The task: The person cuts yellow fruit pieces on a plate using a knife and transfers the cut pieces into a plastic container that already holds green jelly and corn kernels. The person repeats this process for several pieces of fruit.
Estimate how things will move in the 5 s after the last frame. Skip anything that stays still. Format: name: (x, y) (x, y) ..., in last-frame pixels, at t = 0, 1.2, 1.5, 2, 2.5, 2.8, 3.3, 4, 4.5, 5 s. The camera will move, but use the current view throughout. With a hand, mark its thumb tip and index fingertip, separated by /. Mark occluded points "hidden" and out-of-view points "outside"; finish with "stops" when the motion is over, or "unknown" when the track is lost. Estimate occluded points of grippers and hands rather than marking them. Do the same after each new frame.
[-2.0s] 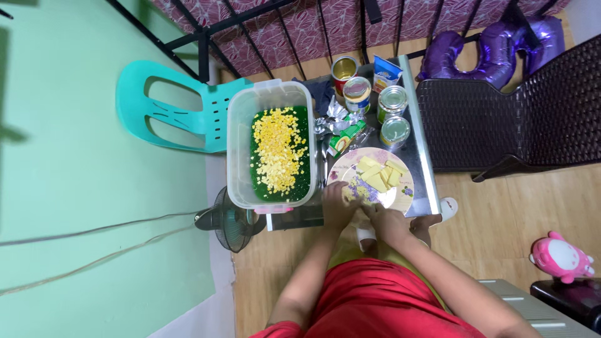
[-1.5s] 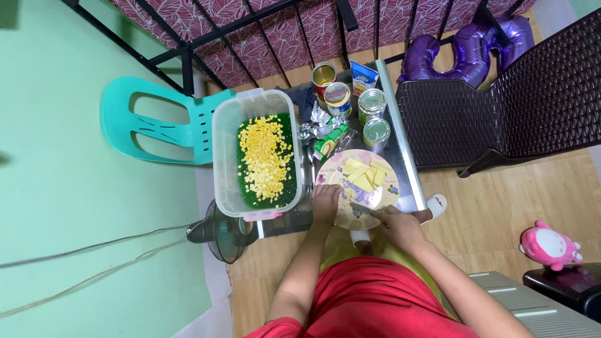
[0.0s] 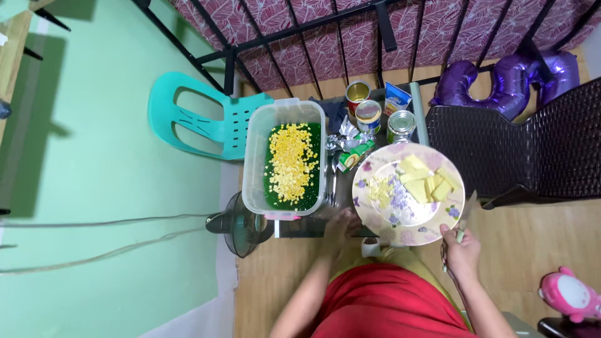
pink floral plate: (408, 193) (331, 151) (341, 144) (351, 147) (347, 154) (348, 152) (345, 153) (352, 156) (355, 154) (364, 157)
knife with pale green handle: (465, 219) (375, 168) (380, 168) (388, 177) (385, 183) (387, 182) (385, 181) (390, 188) (392, 187) (404, 191)
pile of diced yellow bits: (379, 192) (291, 149) hidden hidden hidden hidden hidden hidden hidden hidden
pile of pale yellow slices: (424, 180) (343, 137) (354, 130) (366, 136) (362, 141) (364, 140) (362, 140) (369, 144) (370, 143) (382, 146)
left hand: (349, 214)/(353, 208) (316, 149)/(312, 135) (306, 152)/(304, 144) (322, 143)/(322, 127) (325, 149)/(326, 143) (303, 147)/(305, 139) (302, 153)/(301, 150) (317, 152)/(319, 149) (318, 146)/(318, 131) (293, 135)/(294, 132)
right hand: (443, 227)/(446, 235) (354, 177)/(356, 177) (359, 173)/(361, 178) (365, 181)/(367, 186) (363, 186)/(365, 187) (363, 186)/(364, 187) (361, 186)/(363, 190) (365, 190)/(367, 190) (367, 188)/(370, 194) (379, 193)/(381, 197)

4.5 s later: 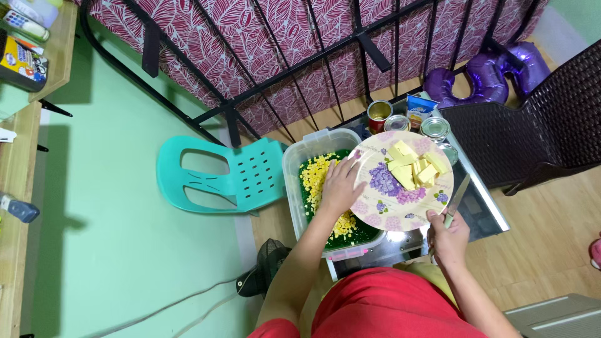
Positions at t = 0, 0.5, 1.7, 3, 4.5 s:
pink floral plate: (399, 180) (407, 180) (457, 212) (440, 208) (440, 208)
knife with pale green handle: (455, 204) (467, 205) (510, 230) (458, 219) (428, 216)
pile of pale yellow slices: (414, 166) (425, 167) (469, 199) (451, 194) (451, 194)
left hand: (361, 182)/(356, 167) (330, 176)/(329, 173) (450, 202)/(450, 194) (425, 214)/(413, 203) (424, 213)/(415, 200)
right hand: (429, 211)/(433, 216) (441, 213)/(444, 216) (496, 235)/(494, 234) (468, 232)/(462, 219) (438, 233)/(430, 213)

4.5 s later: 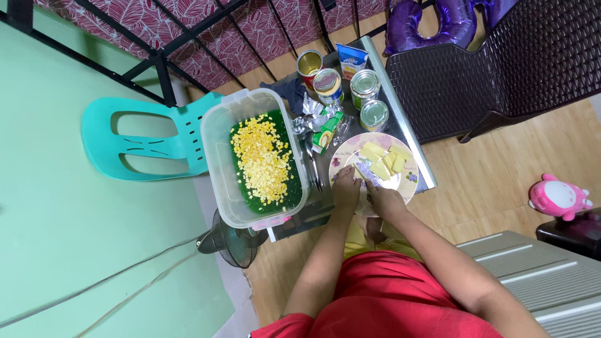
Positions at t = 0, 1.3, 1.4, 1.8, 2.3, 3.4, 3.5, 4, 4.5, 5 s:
knife with pale green handle: (366, 182) (366, 183) (366, 183) (364, 184) (364, 182) (368, 188) (368, 188) (367, 185) (377, 175) (396, 178)
left hand: (359, 180)/(353, 167) (359, 181)/(352, 168) (359, 181)/(352, 168) (356, 180)/(350, 168) (348, 178)/(345, 172) (349, 174)/(355, 170) (351, 176)/(354, 173) (350, 169)/(354, 167) (349, 170)/(346, 169) (386, 180)/(365, 160)
right hand: (374, 199)/(368, 179) (370, 197)/(366, 181) (372, 197)/(366, 180) (369, 199)/(364, 183) (373, 198)/(364, 180) (376, 198)/(374, 189) (375, 197)/(373, 187) (375, 196)/(374, 187) (385, 185)/(382, 178) (404, 192)/(405, 182)

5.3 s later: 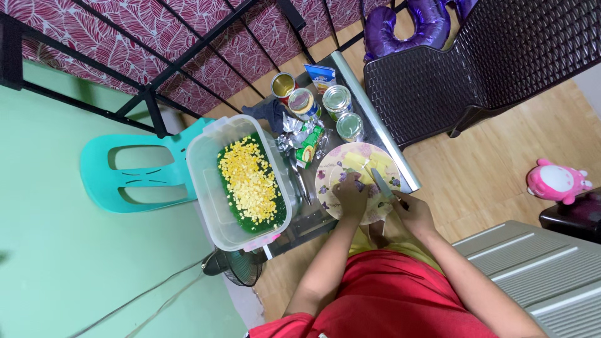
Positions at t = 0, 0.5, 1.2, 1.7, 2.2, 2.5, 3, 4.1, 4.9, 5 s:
knife with pale green handle: (384, 188) (378, 193) (363, 187) (363, 188) (363, 187) (361, 185) (361, 188) (356, 189) (350, 203) (352, 203)
left hand: (371, 187)/(360, 175) (353, 180)/(348, 171) (357, 190)/(346, 177) (356, 190)/(348, 177) (355, 190)/(348, 176) (353, 190)/(346, 177) (352, 189)/(345, 177) (349, 189)/(342, 178) (325, 190)/(343, 184) (331, 189)/(345, 185)
right hand: (392, 200)/(393, 193) (387, 206)/(388, 198) (368, 198)/(371, 196) (370, 205)/(363, 185) (370, 206)/(364, 187) (370, 204)/(366, 187) (368, 202)/(362, 188) (364, 207)/(359, 190) (363, 215)/(357, 203) (366, 214)/(359, 203)

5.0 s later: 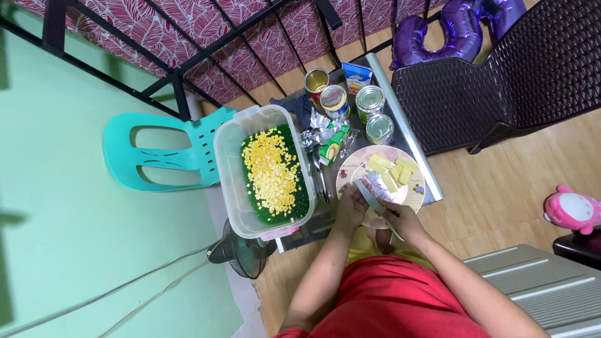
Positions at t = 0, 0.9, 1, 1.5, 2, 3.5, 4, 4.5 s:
knife with pale green handle: (370, 199) (381, 186) (376, 188) (375, 195) (372, 200) (378, 195) (378, 194) (375, 191)
left hand: (348, 184)/(362, 182) (350, 183)/(357, 180) (355, 180)/(354, 181) (350, 183)/(349, 179) (349, 184)/(353, 179) (353, 187)/(354, 174) (356, 191)/(345, 186) (355, 198)/(348, 183)

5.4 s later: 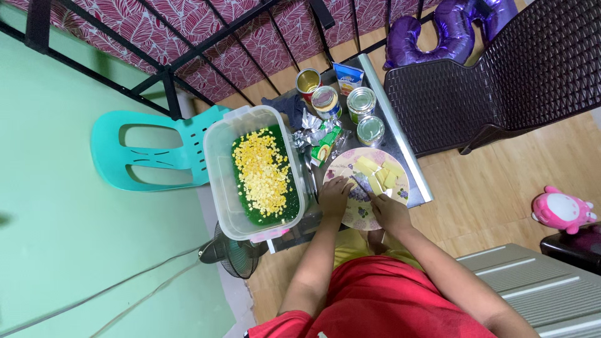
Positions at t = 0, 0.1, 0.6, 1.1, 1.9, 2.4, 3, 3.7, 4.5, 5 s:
knife with pale green handle: (367, 192) (368, 191) (367, 195) (362, 192) (363, 193) (362, 196) (364, 198) (363, 202) stops
left hand: (352, 186)/(347, 180) (354, 189)/(346, 179) (353, 191)/(350, 183) (352, 189)/(350, 183) (350, 191)/(348, 184) (349, 192)/(347, 184) (348, 193)/(345, 184) (349, 195)/(346, 189) (347, 196)/(345, 191) (344, 197)/(341, 192)
right hand: (373, 205)/(369, 192) (374, 203)/(371, 192) (372, 208)/(368, 194) (371, 208)/(366, 191) (369, 210)/(367, 193) (369, 211)/(364, 193) (369, 212)/(365, 196) (368, 214)/(365, 202) (365, 214)/(362, 201) (364, 216)/(360, 201)

